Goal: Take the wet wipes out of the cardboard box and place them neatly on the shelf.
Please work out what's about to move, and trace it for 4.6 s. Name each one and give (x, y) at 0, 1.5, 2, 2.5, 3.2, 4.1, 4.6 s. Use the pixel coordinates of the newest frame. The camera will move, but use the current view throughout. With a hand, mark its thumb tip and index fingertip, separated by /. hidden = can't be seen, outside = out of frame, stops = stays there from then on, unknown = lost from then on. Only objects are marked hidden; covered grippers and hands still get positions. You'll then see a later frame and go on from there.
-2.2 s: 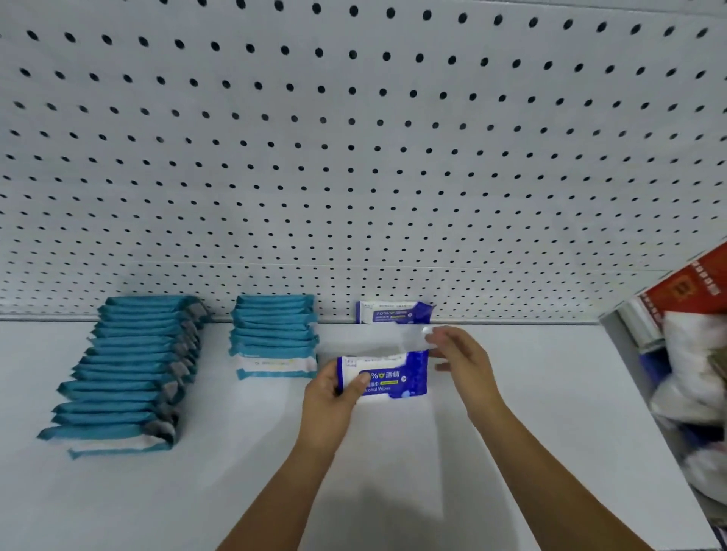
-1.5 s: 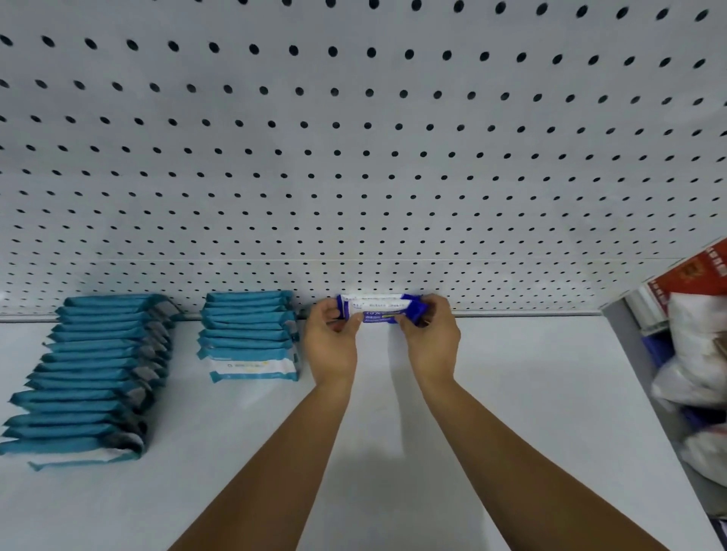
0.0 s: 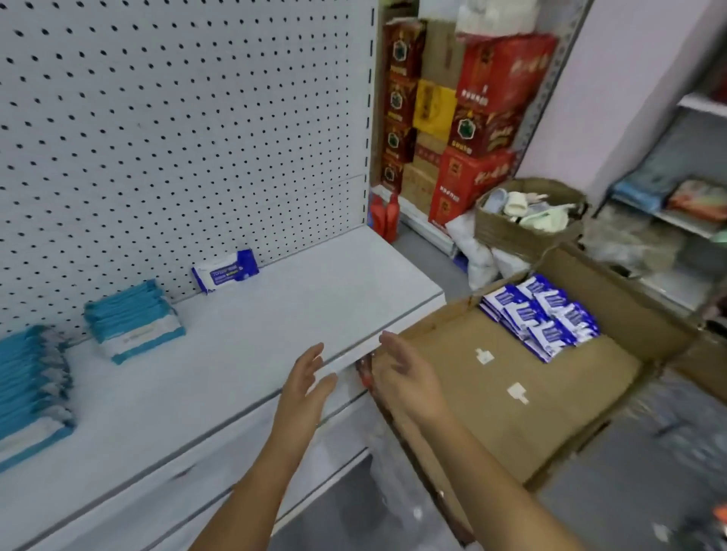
blue and white wet wipes pack: (577, 322) (577, 322) (572, 318) (586, 314) (537, 442) (313, 387) (262, 309)
blue and white wet wipes pack: (551, 337) (551, 337) (548, 336) (541, 351) (506, 533) (224, 460) (213, 383)
left hand: (335, 374)/(326, 342) (577, 332)/(564, 329) (558, 334)/(532, 336) (545, 351)/(533, 353) outside/(489, 547) (197, 473)/(184, 470) (191, 387)/(182, 381)
right hand: (381, 367)/(381, 336) (623, 328)/(617, 318) (571, 317)/(580, 312) (587, 315)/(584, 310) (539, 435)/(527, 422) (323, 380)/(326, 364) (278, 309)/(281, 297)

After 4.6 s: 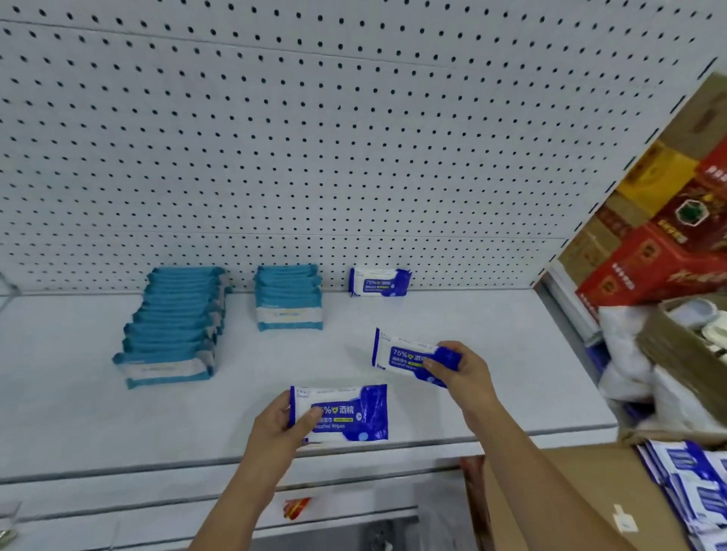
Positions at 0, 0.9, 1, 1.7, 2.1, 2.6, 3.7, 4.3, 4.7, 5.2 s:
blue and white wet wipes pack: (415, 359) (384, 281) (386, 280) (383, 271) (383, 271) hidden hidden hidden hidden hidden
blue and white wet wipes pack: (338, 412) (379, 335) (383, 332) (385, 289) (380, 292) stops
left hand: (320, 408)/(313, 395) (367, 331)/(359, 325) (371, 329)/(364, 321) (379, 293)/(357, 281) (367, 293)/(346, 276) (375, 299)/(350, 284) outside outside outside outside/(702, 541)
right hand: (426, 363)/(434, 352) (394, 283)/(412, 275) (410, 280)/(421, 274) (396, 293)/(408, 277) (394, 296)/(397, 265) (408, 301)/(429, 283) outside outside outside outside

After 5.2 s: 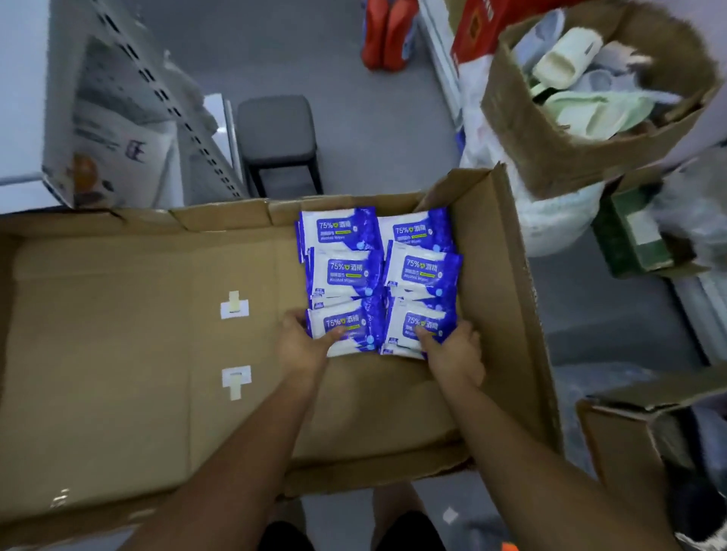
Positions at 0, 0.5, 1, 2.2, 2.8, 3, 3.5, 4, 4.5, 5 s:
blue and white wet wipes pack: (419, 326) (409, 347) (386, 388) outside outside outside outside outside outside hidden
blue and white wet wipes pack: (343, 324) (272, 350) (51, 509) outside outside outside outside outside outside outside
left hand: (346, 326)/(318, 320) (260, 359)/(249, 352) (15, 534)/(16, 520) outside outside outside outside outside outside outside
right hand: (416, 326)/(452, 327) (410, 352)/(419, 334) (387, 393)/(395, 377) outside outside outside outside outside outside outside

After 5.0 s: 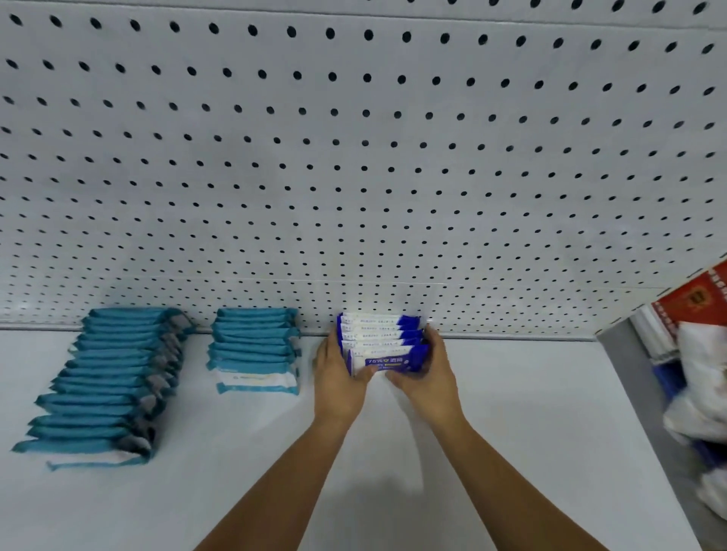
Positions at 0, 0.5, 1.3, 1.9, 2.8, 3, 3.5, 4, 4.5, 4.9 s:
left hand: (377, 365)/(345, 328) (374, 362)/(349, 325) outside outside outside outside outside outside outside outside
right hand: (388, 372)/(420, 329) (394, 363)/(404, 325) outside outside outside outside outside outside outside outside

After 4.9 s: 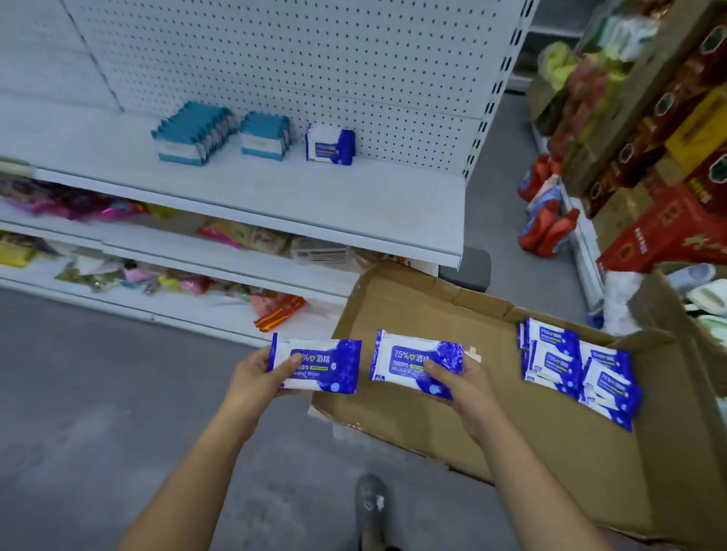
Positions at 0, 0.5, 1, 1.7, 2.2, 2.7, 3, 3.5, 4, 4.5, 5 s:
blue and white wet wipes pack: (417, 364) (348, 282) (325, 214) (323, 157) (331, 158) hidden hidden hidden hidden hidden hidden
blue and white wet wipes pack: (316, 365) (271, 277) (254, 206) (269, 171) (296, 164) (323, 154) stops
left hand: (301, 355)/(297, 350) (256, 265)/(254, 261) (241, 195)/(240, 190) (257, 161)/(256, 155) (287, 155)/(283, 161) (315, 154)/(308, 142) (325, 148)/(313, 134) (320, 148)/(310, 138) (290, 166)/(291, 149) (308, 224)/(320, 205) (435, 350)/(447, 323)
right hand: (424, 367)/(426, 358) (346, 272)/(354, 269) (321, 204)/(328, 200) (320, 150)/(327, 144) (334, 150)/(347, 144) (327, 146)/(349, 143) (332, 156)/(350, 138) (328, 153)/(347, 141) (304, 169)/(327, 158) (318, 230)/(347, 221) (459, 373)/(485, 357)

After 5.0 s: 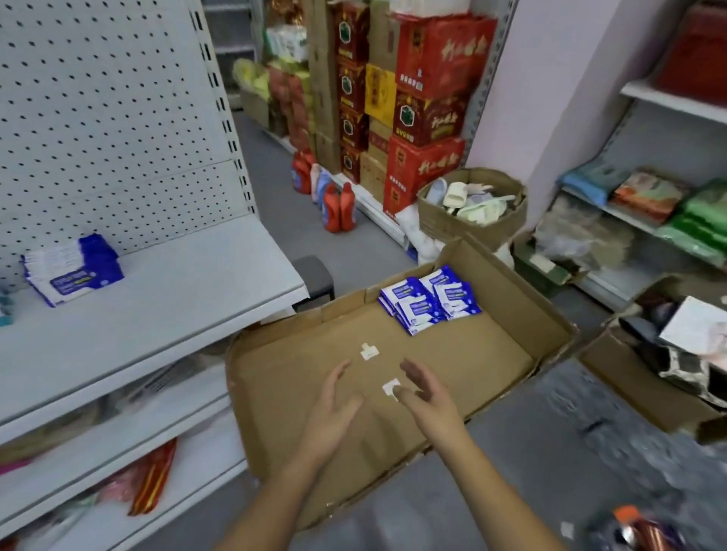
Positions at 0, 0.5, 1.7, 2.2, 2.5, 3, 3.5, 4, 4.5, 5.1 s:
blue and white wet wipes pack: (457, 295) (457, 295) (471, 293) (405, 315) (343, 368) (223, 342) (109, 300) (82, 281) hidden hidden
blue and white wet wipes pack: (420, 310) (420, 310) (409, 317) (349, 363) (262, 424) (132, 409) (63, 363) (62, 322) (76, 288) (88, 287)
left hand: (364, 392)/(353, 360) (434, 336)/(418, 322) (407, 320)/(397, 320) (341, 367)/(333, 366) (245, 431)/(238, 426) (106, 419)/(89, 417) (34, 376)/(30, 368) (48, 334)/(41, 328) (63, 294)/(34, 284) (74, 288)/(48, 271)
right hand: (394, 392)/(399, 362) (468, 340)/(471, 323) (469, 296)/(475, 291) (411, 321)/(410, 312) (352, 367)/(355, 347) (238, 335)/(238, 326) (128, 298)/(129, 286) (97, 277)/(107, 264) (85, 295)/(115, 257) (96, 290)/(106, 256)

